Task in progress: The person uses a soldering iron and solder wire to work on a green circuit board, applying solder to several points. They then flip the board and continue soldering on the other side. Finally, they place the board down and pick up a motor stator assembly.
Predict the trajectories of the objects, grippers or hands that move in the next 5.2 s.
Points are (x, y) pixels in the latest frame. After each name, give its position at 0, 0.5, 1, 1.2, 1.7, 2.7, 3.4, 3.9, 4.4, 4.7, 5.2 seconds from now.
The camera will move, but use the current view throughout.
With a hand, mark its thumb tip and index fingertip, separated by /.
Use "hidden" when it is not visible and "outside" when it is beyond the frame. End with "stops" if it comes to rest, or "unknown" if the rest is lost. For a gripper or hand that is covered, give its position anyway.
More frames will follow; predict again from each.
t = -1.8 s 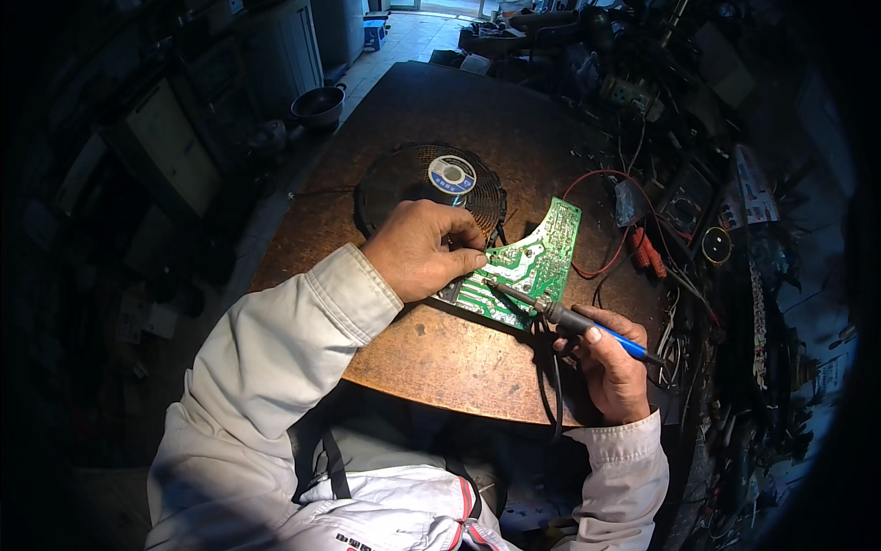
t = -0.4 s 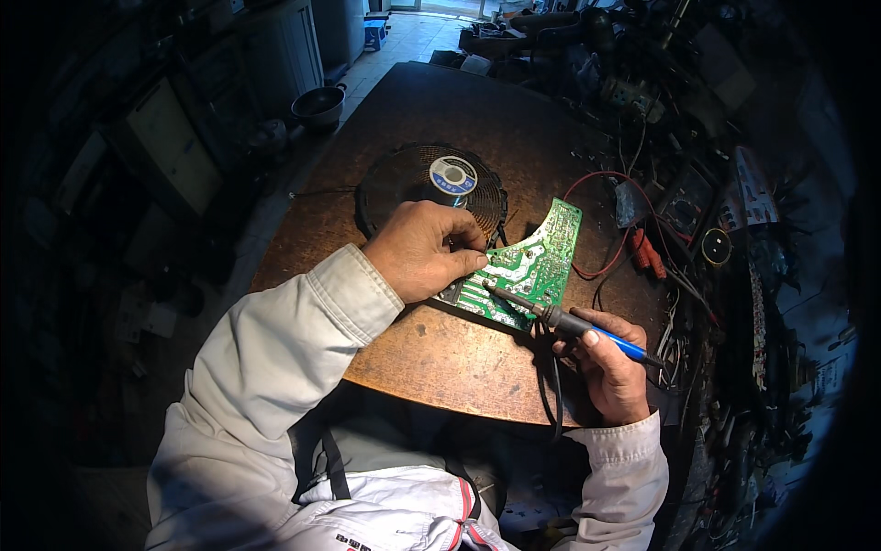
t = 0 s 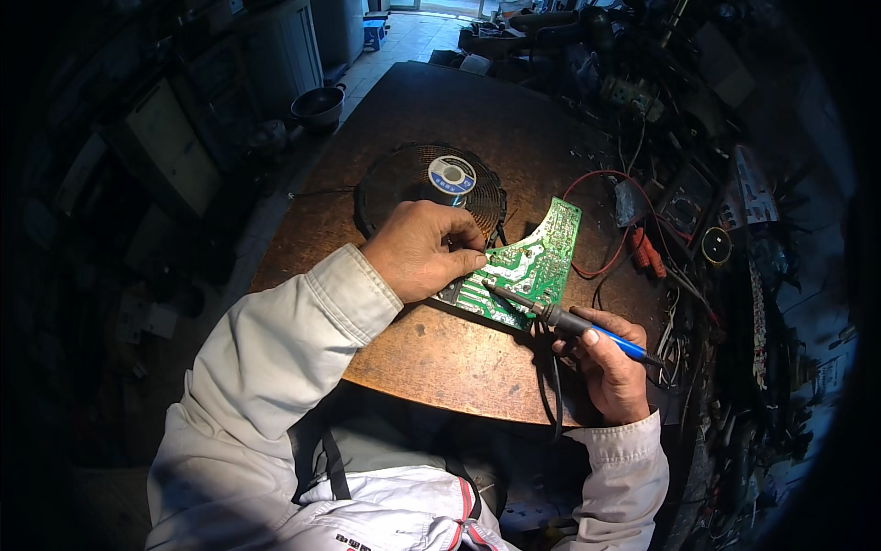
blue-handled soldering iron: (575, 325) (576, 325) (575, 324) (575, 324) (575, 326) (575, 325) (573, 325) (575, 327) (598, 312) (593, 316) (575, 320)
right hand: (587, 334)/(573, 311) (588, 334)/(571, 310) (588, 334)/(574, 312) (587, 335)/(572, 311) (589, 334)/(570, 311) (586, 336)/(574, 311) (587, 333)/(570, 310) (593, 334)/(573, 311) (615, 318)/(596, 301) (608, 322)/(588, 304) (586, 328)/(570, 306)

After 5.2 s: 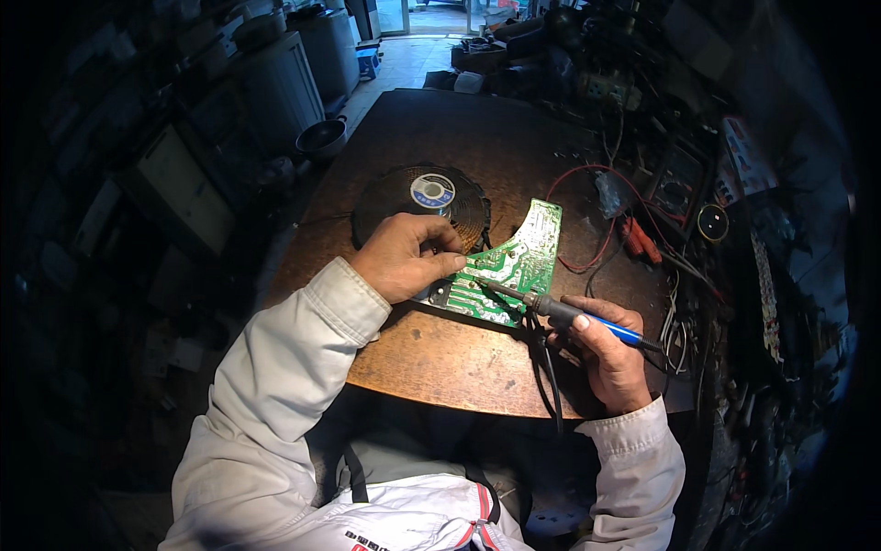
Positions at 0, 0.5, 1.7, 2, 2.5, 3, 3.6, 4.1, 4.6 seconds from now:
left hand: (462, 262)/(454, 253) (463, 262)/(457, 254) (469, 273)/(468, 263) stops

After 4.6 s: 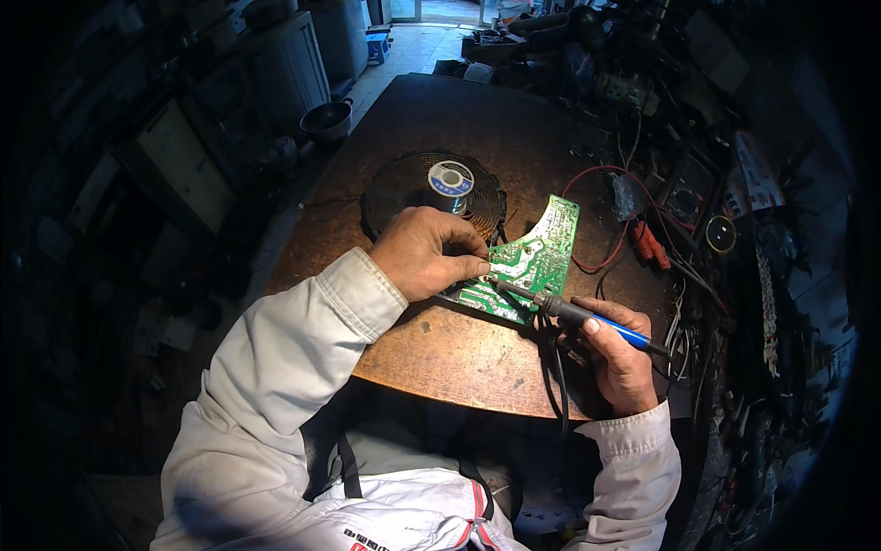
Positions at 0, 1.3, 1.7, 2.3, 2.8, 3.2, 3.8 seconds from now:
blue-handled soldering iron: (575, 314) (575, 313) (575, 313) (581, 311) (576, 315) (577, 303) (581, 290)
right hand: (588, 323)/(572, 303) (587, 324)/(573, 301) (586, 324)/(574, 301) (594, 318)/(577, 298) (589, 323)/(575, 302) (596, 306)/(574, 291) (609, 288)/(587, 276)

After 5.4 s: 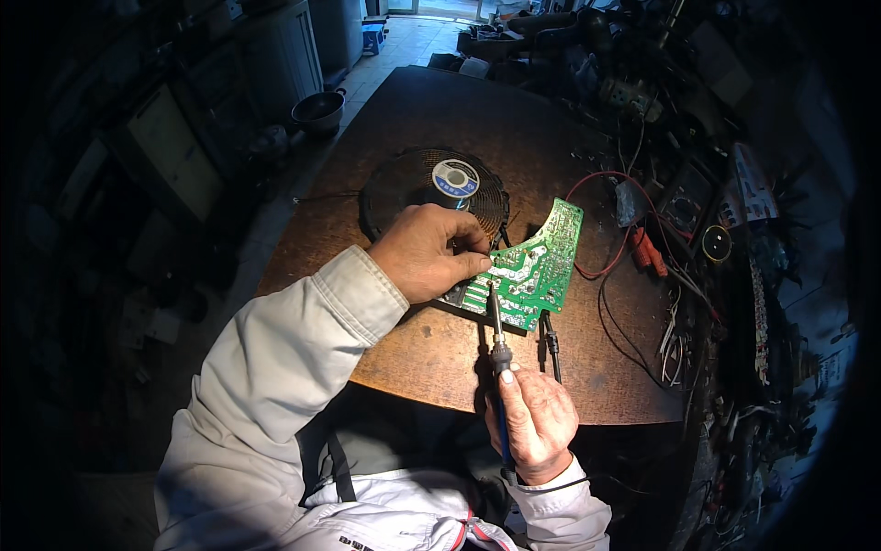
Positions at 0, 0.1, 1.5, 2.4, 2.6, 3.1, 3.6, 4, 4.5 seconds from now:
blue-handled soldering iron: (501, 365) (501, 365) (501, 366) (500, 365) (500, 365) (500, 368) (520, 374) (660, 295) (633, 221)
right hand: (494, 387)/(506, 369) (494, 388)/(504, 370) (493, 386)/(504, 371) (494, 387)/(505, 372) (494, 387)/(506, 369) (496, 389)/(505, 371) (505, 399)/(522, 378) (686, 310)/(668, 275) (656, 220)/(637, 215)

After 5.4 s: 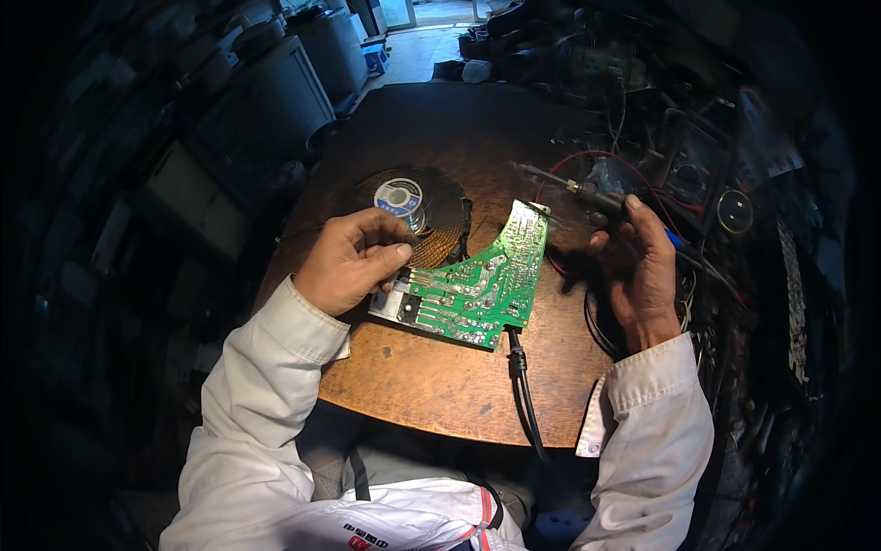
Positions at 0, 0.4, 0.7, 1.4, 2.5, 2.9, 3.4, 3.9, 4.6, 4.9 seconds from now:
left hand: (412, 249)/(410, 242) (409, 244)/(410, 236) (410, 239)/(412, 238) (416, 235)/(426, 236) (409, 247)/(410, 241) (412, 253)/(411, 242) (417, 260)/(415, 245) (423, 286)/(431, 246) (437, 336)/(462, 247) (439, 339)/(450, 230)

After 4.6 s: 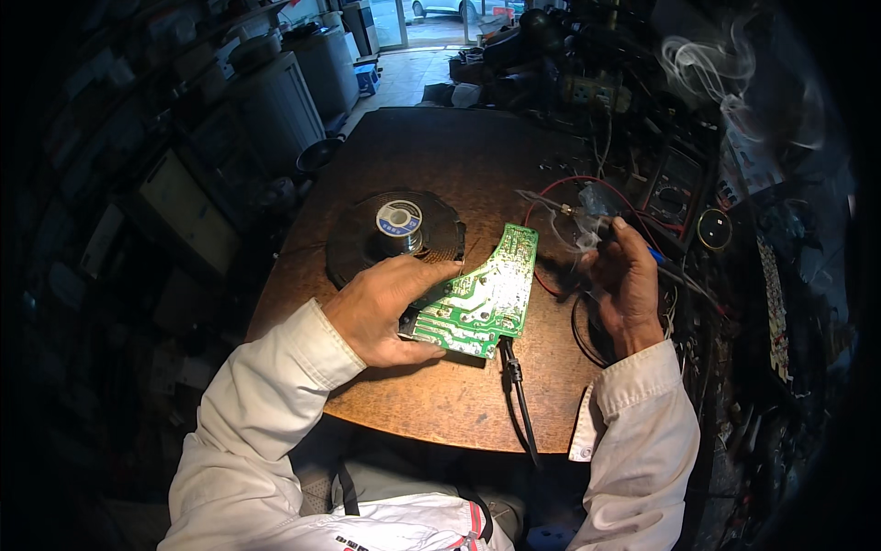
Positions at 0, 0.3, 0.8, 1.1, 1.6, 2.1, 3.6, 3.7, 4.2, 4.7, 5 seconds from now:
blue-handled soldering iron: (595, 225) (599, 219) (604, 212) (607, 209) (631, 199) (628, 205) (529, 252) (530, 245) (546, 214) (351, 443) (390, 391)
green circuit board: (471, 303) (471, 300) (469, 304) (471, 298) (455, 308) (439, 306) (450, 320) (454, 321) (467, 285) (449, 377) (484, 344)
round black and copper coil assembly: (394, 245) (394, 245) (394, 245) (394, 245) (394, 245) (394, 245) (392, 242) (393, 242) (366, 187) (325, 307) (374, 280)
spool of solder wire: (399, 226) (399, 226) (399, 226) (399, 226) (399, 226) (395, 227) (467, 172) stops
left hand: (433, 350)/(457, 265) (434, 353)/(447, 250) (433, 354)/(446, 256) (447, 349)/(458, 245) (437, 361)/(449, 272) (396, 267)/(400, 197) (395, 210)/(383, 192) (388, 201)/(379, 190) (316, 162)/(307, 136) (257, 297)/(257, 289) (303, 284)/(303, 272)
right hand: (619, 218)/(606, 220) (628, 214)/(612, 214) (629, 211)/(615, 208) (636, 207)/(621, 204) (653, 204)/(642, 202) (654, 203)/(640, 200) (496, 272)/(509, 217) (497, 270)/(508, 216) (532, 241)/(507, 191) (363, 468)/(336, 466) (399, 426)/(373, 416)

